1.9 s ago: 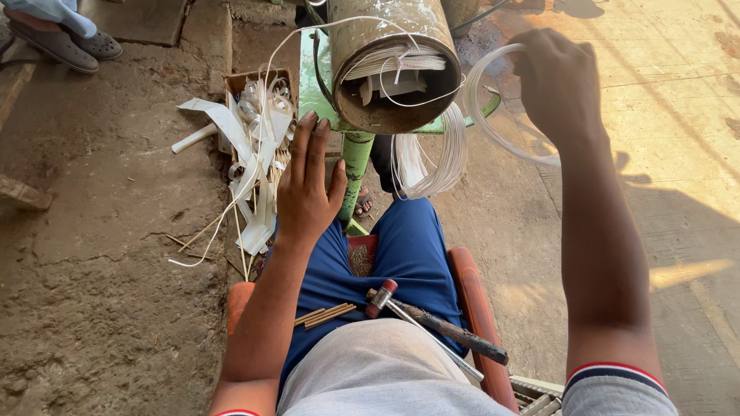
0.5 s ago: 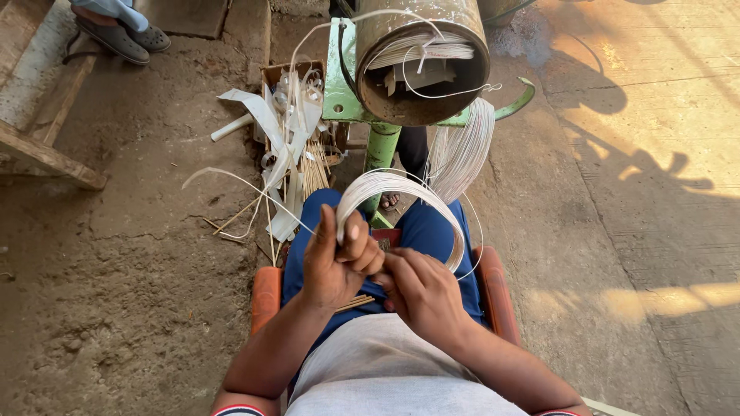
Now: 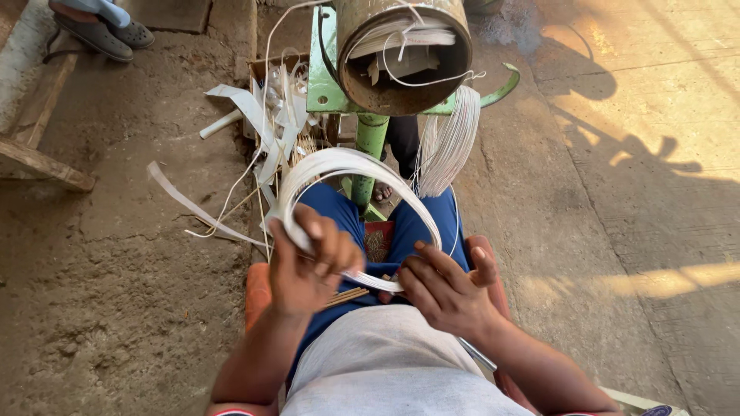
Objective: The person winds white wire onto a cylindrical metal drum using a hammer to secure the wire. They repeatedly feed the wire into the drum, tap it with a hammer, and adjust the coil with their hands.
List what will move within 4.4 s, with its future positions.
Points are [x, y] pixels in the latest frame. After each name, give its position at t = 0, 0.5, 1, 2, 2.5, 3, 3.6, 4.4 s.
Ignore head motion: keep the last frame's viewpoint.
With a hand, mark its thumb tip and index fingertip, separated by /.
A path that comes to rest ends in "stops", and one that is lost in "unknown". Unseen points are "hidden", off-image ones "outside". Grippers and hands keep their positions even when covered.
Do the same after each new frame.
white wire coil: [356, 214] [381, 214] [454, 235] [400, 259] [397, 243] [393, 235] [416, 233] [408, 228]
left hand: [274, 225]/[320, 244] [315, 236]/[338, 279] [367, 234]/[390, 234] [372, 256]/[411, 201] [355, 215]/[400, 189] [368, 207]/[414, 191] [386, 181]/[430, 156] [372, 182]/[425, 162]
right hand: [392, 287]/[406, 271] [409, 307]/[404, 280] [485, 239]/[478, 224] [393, 304]/[447, 224] [407, 285]/[436, 228] [394, 286]/[421, 206] [431, 240]/[443, 193] outside/[490, 14]

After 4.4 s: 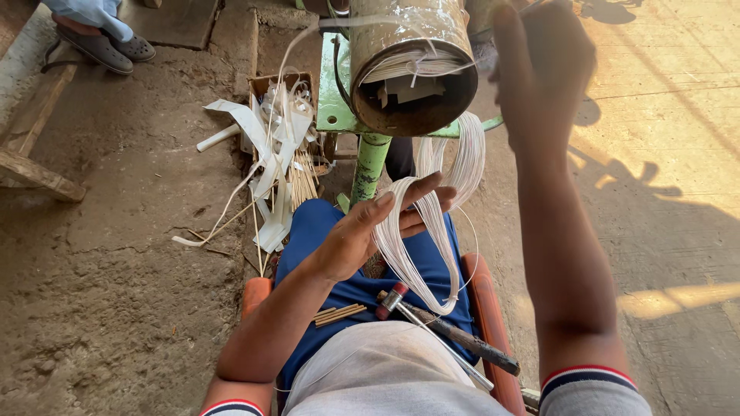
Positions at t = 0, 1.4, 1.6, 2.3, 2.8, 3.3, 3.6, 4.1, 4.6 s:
white wire coil: [416, 240] [427, 163] [427, 156] [426, 152] [424, 151] [421, 151] [423, 152] [428, 149] [426, 145]
left hand: [385, 195]/[432, 177] [403, 174]/[438, 153] [413, 161]/[428, 127] [401, 149]/[413, 103] [404, 163]/[406, 107] [405, 150]/[411, 100] [405, 148]/[408, 105] [399, 150]/[402, 113] [407, 173]/[400, 118]
right hand: [502, 9]/[498, 45] [461, 155]/[459, 106] [453, 148]/[455, 97] [447, 130]/[458, 94] [443, 136]/[454, 90] [438, 128]/[448, 82] [441, 132]/[448, 85] [451, 151]/[449, 86] [448, 137]/[446, 82]

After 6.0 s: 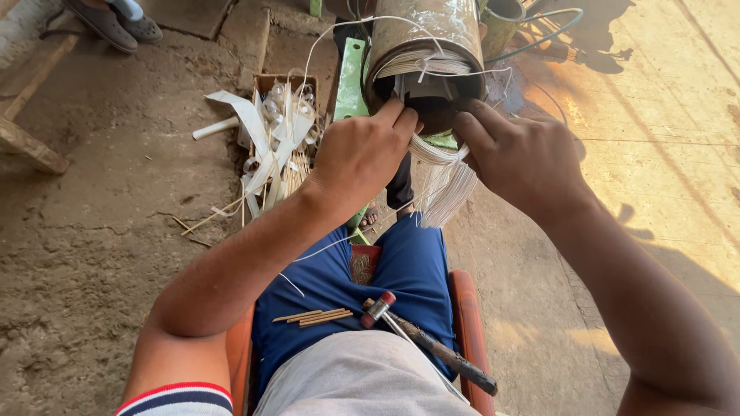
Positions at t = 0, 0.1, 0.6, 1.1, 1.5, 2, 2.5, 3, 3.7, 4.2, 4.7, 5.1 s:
white wire coil: [432, 136] [430, 135] [427, 141] [429, 131] [424, 115] [421, 114] hidden hidden [426, 120] [426, 120] hidden hidden
cylindrical metal drum: [424, 58] [424, 58] [424, 58] [424, 58] [424, 58] [424, 58] [436, 54] [442, 45] [440, 57] [430, 62] [461, 36] [436, 55]
left hand: [400, 134]/[398, 120] [400, 134]/[399, 119] [400, 151]/[407, 124] [391, 143]/[407, 115] [402, 143]/[408, 122] [391, 157]/[409, 118] [424, 149]/[423, 129] [413, 144]/[425, 122] [352, 38]/[367, 35] [351, 37]/[356, 20] [389, 157]/[378, 129] [449, 214]/[470, 186]
right hand: [465, 145]/[467, 124] [466, 146]/[463, 126] [456, 158]/[458, 134] [460, 153]/[453, 130] [464, 148]/[453, 131] [451, 157]/[443, 110] [424, 141]/[441, 111] [432, 134]/[446, 116] [443, 250]/[448, 237] [446, 259]/[452, 248] [459, 246]/[456, 235] [442, 230]/[446, 215]

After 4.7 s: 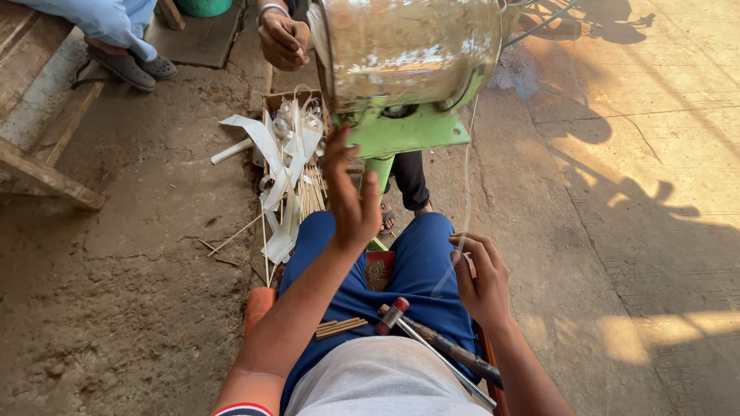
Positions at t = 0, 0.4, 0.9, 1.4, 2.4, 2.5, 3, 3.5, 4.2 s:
white wire coil: hidden hidden hidden hidden [410, 103] [413, 101] [426, 122] [424, 130] [410, 129]
cylindrical metal drum: [410, 52] [391, 73] [415, 59] [422, 57] [418, 56] [418, 54] [410, 77] stops
left hand: [371, 173]/[357, 148] [441, 222]/[456, 192] [395, 135]/[411, 110] [409, 134]/[402, 105] [398, 151]/[410, 126] [399, 148]/[411, 122] [383, 138]/[398, 113] [388, 141]/[397, 131] [323, 96]/[302, 75]
right hand: [456, 252]/[453, 242] [423, 243]/[423, 229] [397, 166]/[427, 100] [416, 151]/[427, 97] [423, 145]/[431, 116] [421, 140]/[431, 115] [429, 152]/[437, 119] [428, 154]/[430, 130] [435, 152]/[429, 129]

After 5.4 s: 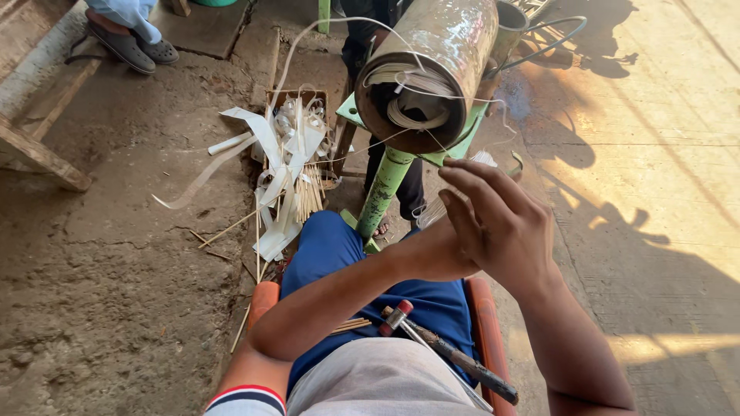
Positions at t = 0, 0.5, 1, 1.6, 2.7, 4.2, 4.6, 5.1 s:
white wire coil: [416, 114] [429, 114] [429, 113] [430, 111] [432, 115] hidden [450, 113] [460, 111]
thin wooden stick: [350, 327] [350, 327] [350, 327] [350, 327] [350, 327] [369, 248] [432, 261] [498, 161]
thin wooden stick: [347, 324] [347, 324] [347, 324] [347, 324] [347, 324] [366, 245] [429, 271] [426, 154]
left hand: [497, 252]/[504, 233] [422, 155]/[440, 120] [416, 139]/[430, 114] [427, 145]/[423, 120] [398, 151]/[437, 135] [382, 255]/[390, 255] [428, 271]/[440, 266] [427, 156]/[438, 115]
right hand: [445, 193]/[447, 171] [446, 158]/[449, 110] [447, 142]/[455, 112] [456, 128]/[457, 115] [449, 142]/[448, 127] [396, 283]/[401, 267] [454, 268]/[453, 254] [520, 199]/[538, 203]

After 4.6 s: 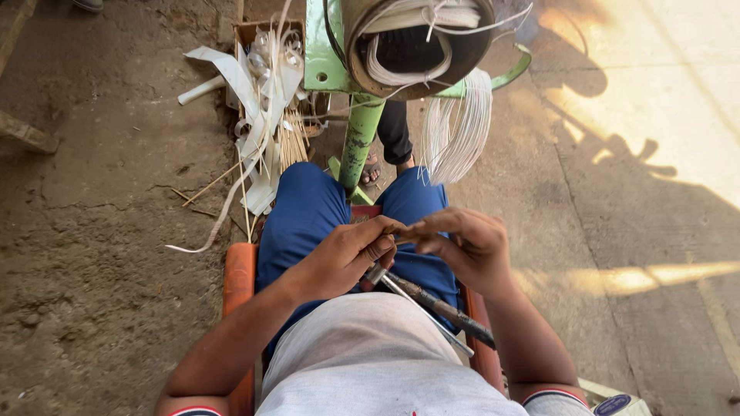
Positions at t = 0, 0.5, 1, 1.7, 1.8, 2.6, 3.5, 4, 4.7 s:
white wire coil: [407, 64] [420, 60] [401, 54] [391, 57] [392, 57] [397, 61] [400, 67] [401, 68] [393, 66]
red-tipped mallet with steel handle: [407, 300] [407, 300] [407, 300] [407, 300] [407, 300] [407, 300] [407, 300] [401, 294] [502, 238]
thin wooden stick: [399, 231] [460, 119] [440, 61] [442, 54] [438, 52] [443, 67] stops
thin wooden stick: [395, 242] [382, 112] [403, 124] [395, 118] [396, 118] [402, 123] [402, 140] [402, 138] [398, 124]
left hand: [394, 241]/[407, 235] [388, 115]/[395, 67] [385, 112]/[410, 68] [397, 104]/[406, 60] [397, 104]/[406, 59] [398, 105]/[413, 60] [405, 109]/[425, 75] [401, 111]/[433, 84] [399, 100]/[409, 54]
right hand: [419, 238]/[418, 224] [483, 164]/[502, 168] [453, 100]/[463, 112] [466, 83]/[473, 96] [455, 93]/[467, 105] [406, 237]/[415, 228] [416, 302]/[403, 285] [393, 289]/[389, 274] [481, 249]/[471, 224]

